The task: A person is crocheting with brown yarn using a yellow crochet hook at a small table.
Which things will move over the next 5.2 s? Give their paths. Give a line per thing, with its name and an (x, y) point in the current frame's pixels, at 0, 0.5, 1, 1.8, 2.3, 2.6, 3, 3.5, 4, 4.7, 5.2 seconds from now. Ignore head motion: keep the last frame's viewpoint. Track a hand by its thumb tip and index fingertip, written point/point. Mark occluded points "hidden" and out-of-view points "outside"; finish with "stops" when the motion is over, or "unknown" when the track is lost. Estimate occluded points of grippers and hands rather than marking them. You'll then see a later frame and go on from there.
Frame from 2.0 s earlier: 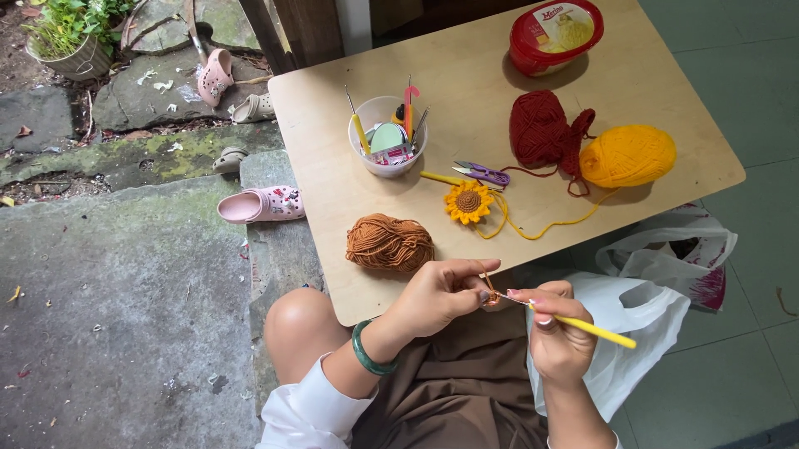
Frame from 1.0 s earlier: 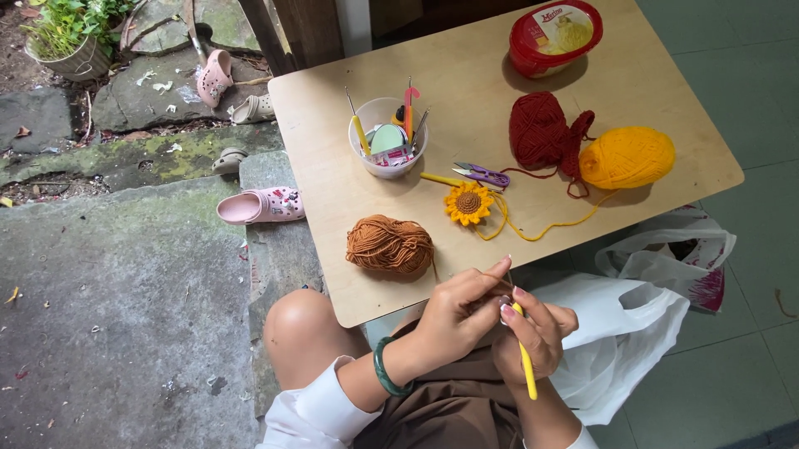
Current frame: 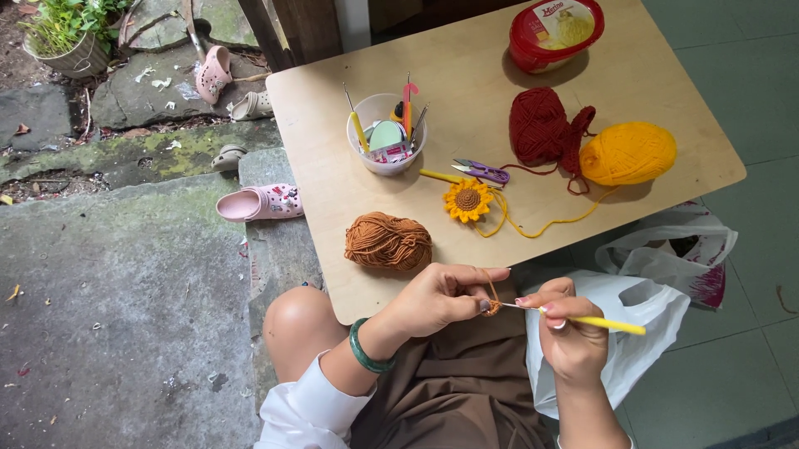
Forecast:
yellow crochet hook: (574, 318) (547, 322) (566, 313) (520, 340) (553, 340) (565, 310) (551, 339) (542, 348) (568, 324) (547, 318) (560, 309)
small brown crochet piece: (493, 307) (493, 299) (488, 304) (494, 288) (490, 302) (490, 301) (494, 308) (507, 307) (489, 302) stops
left hand: (478, 307)/(506, 275) (487, 298)/(502, 266) (476, 301)/(503, 277) (498, 292)/(503, 290) (483, 300)/(500, 265) (482, 300)/(502, 267) (485, 309)/(512, 282) (503, 306)/(519, 274) (478, 303)/(505, 270) (485, 302)/(503, 268) (483, 296)/(500, 269)
right hand: (552, 319)/(545, 314) (522, 314)/(517, 310) (538, 314)/(530, 312) (513, 308)/(501, 309) (529, 318)/(521, 327) (546, 309)/(535, 302) (523, 319)/(519, 322) (527, 323)/(515, 325) (542, 318)/(534, 317) (525, 313)/(519, 307) (542, 310)/(530, 302)

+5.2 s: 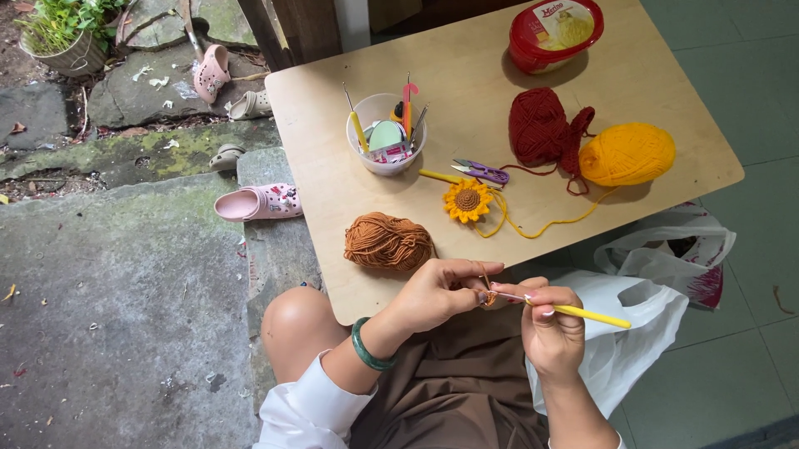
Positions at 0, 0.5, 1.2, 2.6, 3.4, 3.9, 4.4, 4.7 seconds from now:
yellow crochet hook: (561, 308) (549, 291) (564, 322) (565, 320) (551, 323) (521, 341) (565, 328) (572, 311)
left hand: (483, 295)/(501, 268) (479, 298)/(501, 272) (477, 294)/(500, 267) (483, 295)/(502, 263) (493, 297)/(506, 268) (505, 305)/(510, 255) (493, 304)/(492, 302) (490, 314)/(515, 277)
right hand: (543, 309)/(531, 301) (543, 295)/(530, 292) (540, 317)/(531, 311) (542, 316)/(536, 311) (529, 316)/(524, 308) (508, 309)/(500, 320) (539, 321)/(537, 317) (555, 313)/(547, 308)

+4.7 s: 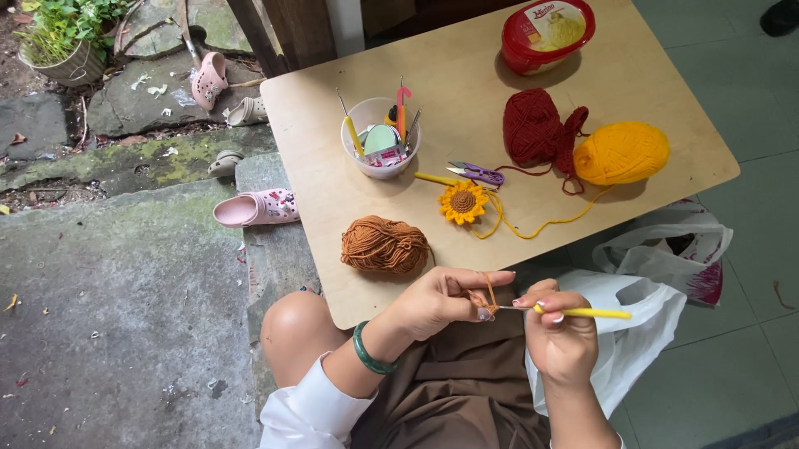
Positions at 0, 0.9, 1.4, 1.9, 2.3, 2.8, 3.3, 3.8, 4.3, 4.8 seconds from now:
yellow crochet hook: (567, 312) (553, 324) (550, 320) (549, 304) (558, 318) (547, 333) (540, 334) (546, 336) (545, 331) (550, 332)
small brown crochet piece: (491, 308) (494, 297) (494, 295) (493, 295) (488, 299) (482, 284) (483, 283) (484, 282) (486, 285) (484, 292)
left hand: (485, 316)/(510, 278) (487, 300)/(505, 267) (494, 302)/(505, 266) (489, 295)/(502, 264) (486, 297)/(497, 263) (484, 289)/(488, 253) (484, 286)/(489, 253) (483, 286)/(486, 272) (482, 288)/(484, 249) (476, 286)/(485, 257)
right hand: (550, 314)/(542, 309) (527, 314)/(525, 311) (527, 312)/(524, 305) (534, 301)/(531, 294) (535, 317)/(530, 311) (522, 313)/(514, 316) (519, 312)/(511, 312) (521, 318)/(513, 313) (518, 312)/(508, 302) (522, 319)/(513, 310)

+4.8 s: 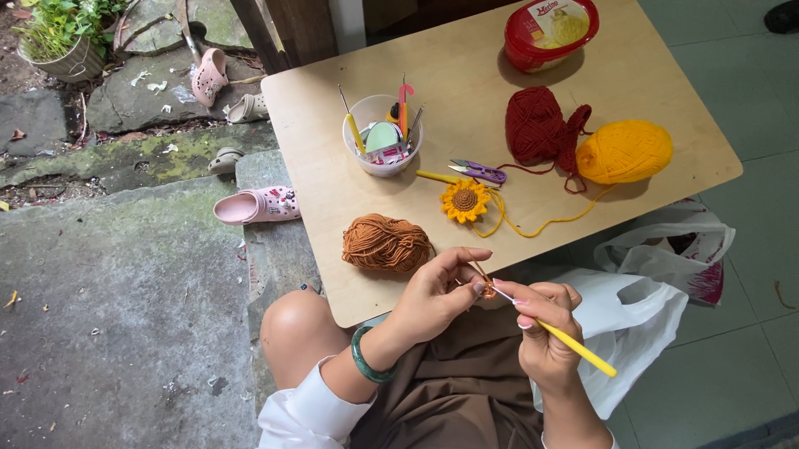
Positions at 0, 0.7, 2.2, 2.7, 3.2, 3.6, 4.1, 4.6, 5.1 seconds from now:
yellow crochet hook: (554, 332) (517, 344) (559, 324) (558, 328) (561, 329) (539, 342) (556, 336) (567, 329) (554, 306)
small brown crochet piece: (487, 291) (497, 294) (497, 297) (493, 294) (496, 300) (493, 301) (506, 306) (491, 306) (493, 304)
left hand: (479, 285)/(489, 256) (497, 297)/(499, 260) (501, 298)/(510, 269) (503, 305)/(508, 262) (499, 307)/(508, 271) (499, 308)/(512, 278) (500, 318)/(516, 269) (484, 316)/(510, 272) (491, 312)/(512, 279)
right hand: (525, 318)/(517, 309) (512, 312)/(502, 312) (538, 320)/(536, 309) (536, 321)/(536, 311) (540, 325)/(538, 314) (521, 321)/(515, 319) (529, 328)/(531, 326) (542, 323)/(540, 323) (542, 310)/(539, 300)

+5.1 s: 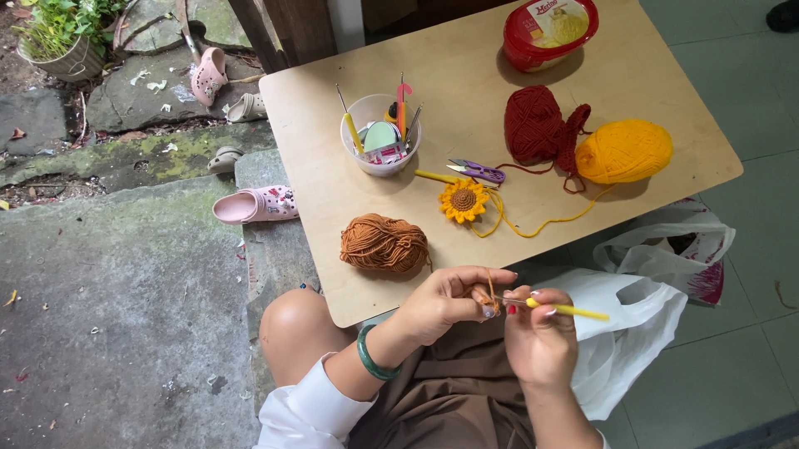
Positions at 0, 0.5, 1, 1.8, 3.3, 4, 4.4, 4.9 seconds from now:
yellow crochet hook: (553, 307) (554, 306) (563, 306) (520, 340) (527, 343) (569, 329) (565, 303) (551, 311)
small brown crochet piece: (492, 304) (495, 297) (488, 302) (496, 289) (503, 296) (494, 304) (494, 304) (492, 294)
left hand: (490, 312)/(511, 279) (492, 298)/(505, 271) (485, 298)/(502, 273) (499, 298)/(501, 259) (498, 304)/(504, 262) (490, 306)/(505, 265) (486, 307)/(508, 274) (492, 298)/(503, 263)
right hand: (542, 310)/(538, 300) (540, 306)/(533, 297) (542, 308)/(532, 303) (515, 306)/(504, 313) (521, 316)/(512, 315) (545, 322)/(544, 318) (555, 305)/(547, 300) (530, 307)/(525, 297)

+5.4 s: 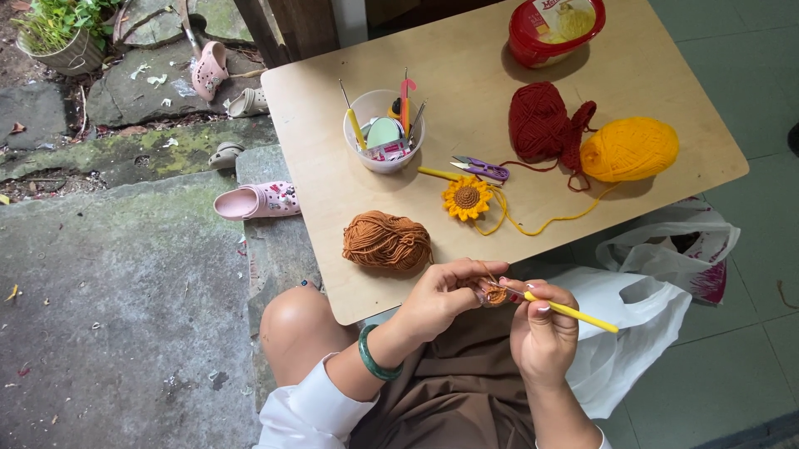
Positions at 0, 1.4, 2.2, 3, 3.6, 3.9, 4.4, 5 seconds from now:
yellow crochet hook: (554, 307) (549, 294) (566, 312) (550, 341) (532, 343) (523, 343) (562, 331) (576, 302)
left hand: (485, 297)/(505, 269) (494, 297)/(500, 260) (486, 292)/(489, 253) (491, 289)/(489, 249) (495, 294)/(484, 257) (494, 294)/(480, 248) (486, 295)/(486, 251) (492, 299)/(490, 253)
right hand: (539, 304)/(533, 294) (541, 294)/(534, 287) (541, 312)/(535, 308) (528, 324)/(528, 321) (520, 321)/(516, 314) (515, 313)/(510, 318) (532, 318)/(530, 316) (556, 304)/(549, 297)

